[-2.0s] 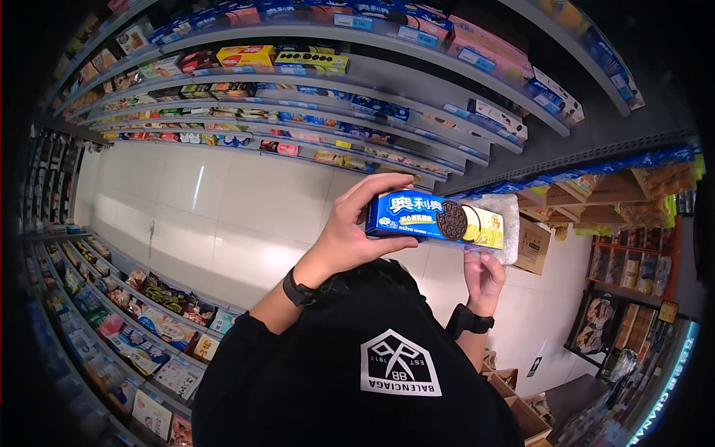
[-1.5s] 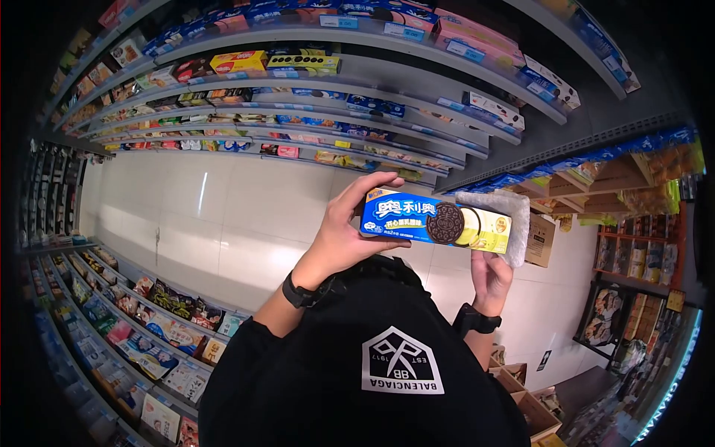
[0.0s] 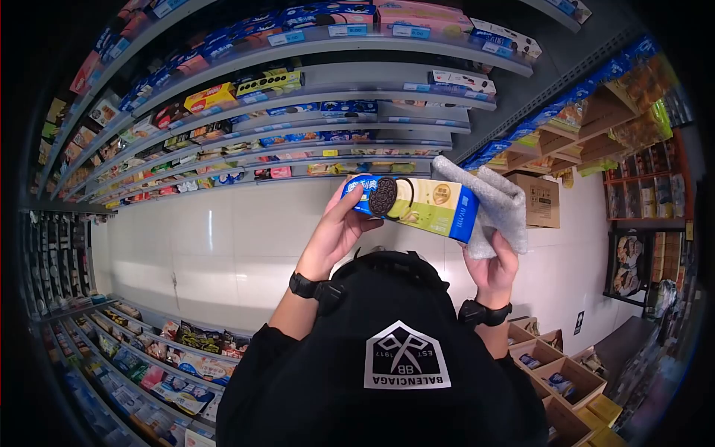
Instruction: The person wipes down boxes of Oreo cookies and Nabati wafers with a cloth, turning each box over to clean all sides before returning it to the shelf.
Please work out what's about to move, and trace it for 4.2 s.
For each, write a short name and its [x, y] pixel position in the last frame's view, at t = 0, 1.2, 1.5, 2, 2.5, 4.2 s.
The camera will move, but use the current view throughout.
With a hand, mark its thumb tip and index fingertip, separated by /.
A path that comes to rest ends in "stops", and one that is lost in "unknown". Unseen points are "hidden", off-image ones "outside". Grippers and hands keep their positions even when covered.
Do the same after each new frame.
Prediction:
blue and pale yellow Oreo box: [409, 203] [377, 176] [383, 172] [378, 139] [363, 65] [394, 66]
grey cleaning cloth: [495, 206] [464, 168] [462, 167] [379, 133] [409, 110] [438, 196]
left hand: [355, 186]/[368, 176] [353, 206]/[331, 165] [367, 208]/[333, 166] [367, 172]/[340, 139] [350, 82]/[339, 63] [498, 121]/[502, 143]
right hand: [498, 234]/[495, 196] [466, 182]/[459, 162] [455, 178]/[464, 150] [384, 167]/[369, 135] [422, 106]/[426, 98] [450, 192]/[449, 180]

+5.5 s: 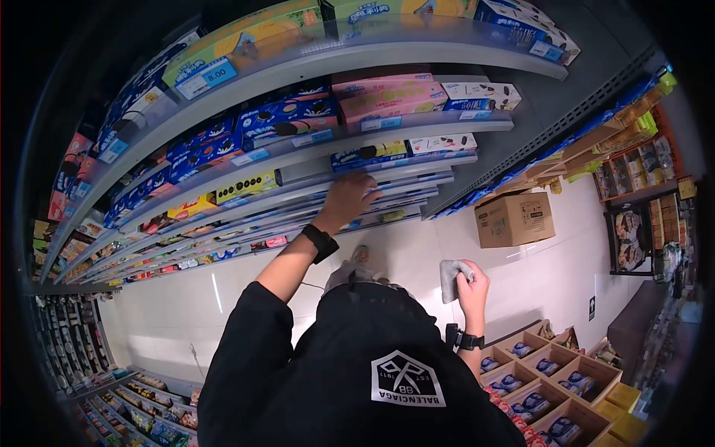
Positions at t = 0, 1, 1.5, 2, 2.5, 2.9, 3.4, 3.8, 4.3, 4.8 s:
blue and pale yellow Oreo box: [370, 155] [400, 199] [418, 240] [391, 266] [390, 275] [387, 285] [393, 304] [406, 325] [424, 326] [425, 253]
grey cleaning cloth: [451, 279] [439, 248] [413, 278] [387, 314] [385, 324] [384, 333] [388, 352] [400, 370] [416, 363] [458, 298]
left hand: [376, 194]/[376, 186] [396, 222]/[384, 180] [402, 260]/[405, 207] [386, 266]/[383, 229] [384, 275]/[380, 240] [381, 287]/[378, 252] [385, 308]/[385, 276] [406, 332]/[399, 298] [403, 331]/[407, 303] [415, 277]/[402, 249]
right hand: [462, 275]/[461, 264] [445, 236]/[445, 209] [401, 273]/[440, 225] [371, 298]/[407, 232] [368, 309]/[404, 244] [369, 321]/[400, 259] [378, 338]/[406, 284] [391, 357]/[424, 308] [415, 356]/[445, 303] [470, 264]/[471, 248]

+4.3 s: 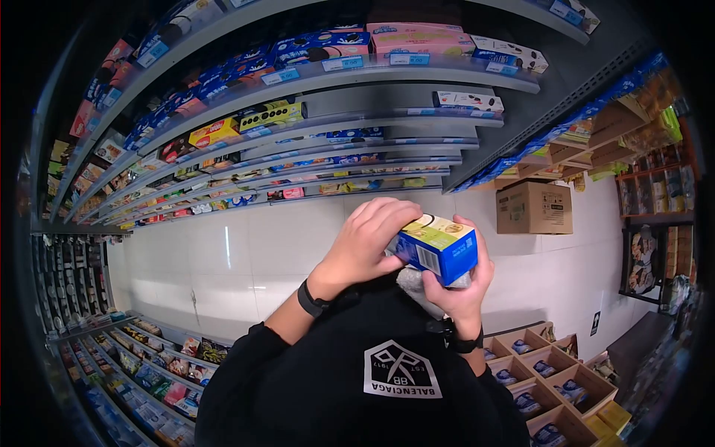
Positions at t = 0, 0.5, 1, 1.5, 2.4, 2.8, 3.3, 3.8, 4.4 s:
blue and pale yellow Oreo box: [432, 246] [439, 184] [410, 105] [414, 105] [402, 102] stops
grey cleaning cloth: [418, 285] [472, 236] [512, 215] [510, 224] [506, 234] [479, 271] [446, 298] [405, 260] [376, 206]
left hand: [408, 251]/[417, 211] [428, 200]/[418, 173] [395, 107]/[383, 93] [405, 111]/[399, 92] [345, 188]/[338, 178] [345, 231]/[339, 220] [298, 217]/[293, 201] [265, 131]/[258, 111] [263, 136]/[265, 122]
right hand: [418, 274]/[458, 217] [487, 199]/[489, 186] [533, 189]/[532, 189] [505, 276]/[496, 280] [525, 220]/[518, 224] [490, 265]/[486, 271] [456, 298]/[455, 307] [434, 202]/[440, 209] [376, 206]/[387, 205]

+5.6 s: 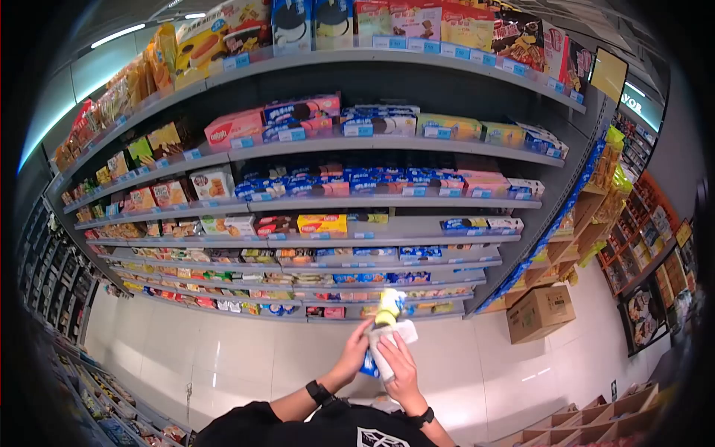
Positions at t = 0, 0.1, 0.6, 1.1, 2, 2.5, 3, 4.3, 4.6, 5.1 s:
grey cleaning cloth: [390, 344] [364, 355] [379, 370] [426, 397] [392, 409] [379, 400] [428, 410] [365, 399] [407, 414] [413, 401]
blue and green matcha Oreo box: [383, 327] [366, 316] [372, 370] [362, 400] [334, 388] [331, 387] [366, 407] [335, 391] [364, 390] [377, 404]
left hand: [372, 333]/[373, 319] [350, 326]/[353, 313] [354, 379]/[360, 347] [334, 409]/[348, 379] [304, 390]/[304, 365] [315, 403]/[310, 371] [318, 414]/[321, 392] [336, 404]/[330, 380] [333, 408]/[324, 378] [343, 428]/[348, 400]
right hand: [382, 362]/[378, 345] [362, 374]/[356, 358] [368, 378]/[382, 359] [409, 400]/[429, 382] [384, 409]/[400, 394] [365, 404]/[374, 390] [419, 425]/[424, 410] [356, 415]/[360, 394] [413, 409]/[419, 399] [411, 406]/[411, 395]

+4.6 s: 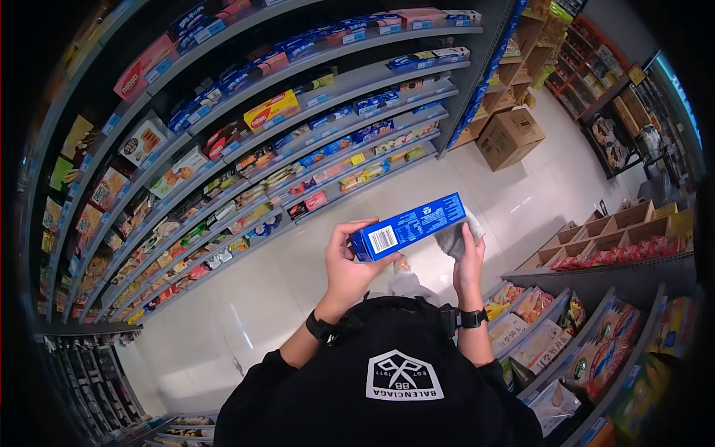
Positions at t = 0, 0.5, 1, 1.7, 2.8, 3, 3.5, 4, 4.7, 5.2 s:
grey cleaning cloth: [459, 237] [464, 213] [456, 212] [429, 266] [502, 194] [512, 185] [521, 172] [516, 143] [498, 113] [494, 101]
blue and green matcha Oreo box: [409, 227] [434, 231] [416, 247] [376, 208] [471, 155] [484, 149] [492, 136] [485, 107] [462, 80] [456, 73]
left hand: [398, 257]/[370, 225] [418, 276]/[408, 237] [418, 268]/[415, 238] [382, 212]/[373, 195] [457, 160]/[428, 134] [472, 152]/[444, 126] [478, 135]/[454, 115] [465, 104]/[446, 91] [444, 78]/[422, 69] [433, 71]/[413, 65]
right hand: [463, 228]/[461, 218] [467, 217]/[458, 209] [448, 225]/[452, 202] [432, 248]/[426, 230] [511, 162]/[497, 164] [522, 154]/[505, 153] [530, 143]/[515, 145] [526, 116]/[510, 119] [505, 85]/[490, 87] [503, 73]/[484, 81]

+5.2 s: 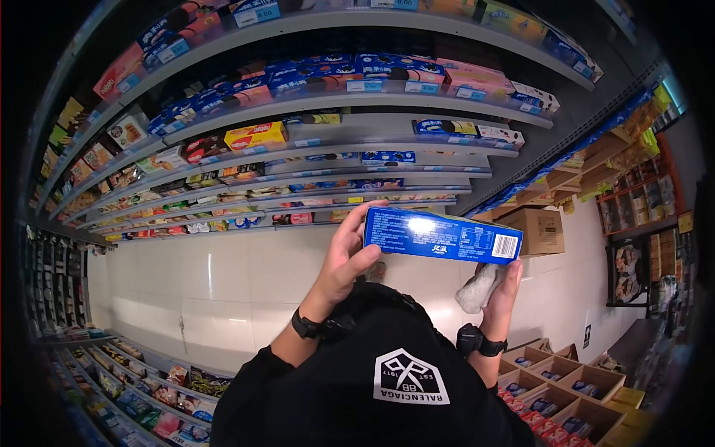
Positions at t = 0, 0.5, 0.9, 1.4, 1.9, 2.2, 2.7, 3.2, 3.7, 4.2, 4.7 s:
grey cleaning cloth: [479, 288] [477, 296] [482, 300] [480, 297] [478, 293] [476, 295] [471, 312] [450, 329] [442, 338] [447, 341] [466, 360]
blue and green matcha Oreo box: [442, 236] [443, 245] [449, 252] [444, 248] [439, 244] [439, 247] [443, 268] [424, 278] [437, 293] [452, 286] [438, 313]
left hand: [381, 249]/[381, 200] [380, 255]/[381, 215] [392, 265]/[389, 225] [394, 268]/[383, 230] [394, 270]/[376, 228] [389, 272]/[376, 229] [370, 286]/[384, 261] [388, 275]/[375, 221] [412, 300]/[409, 263] [414, 295]/[421, 250] [378, 324]/[412, 295]
right hand: [519, 260]/[493, 242] [516, 275]/[490, 256] [521, 274]/[498, 262] [514, 270]/[500, 251] [516, 261]/[494, 254] [515, 263]/[494, 255] [511, 288]/[490, 244] [454, 320]/[482, 280] [432, 327]/[463, 277] [443, 328]/[489, 279] [462, 349]/[494, 267]

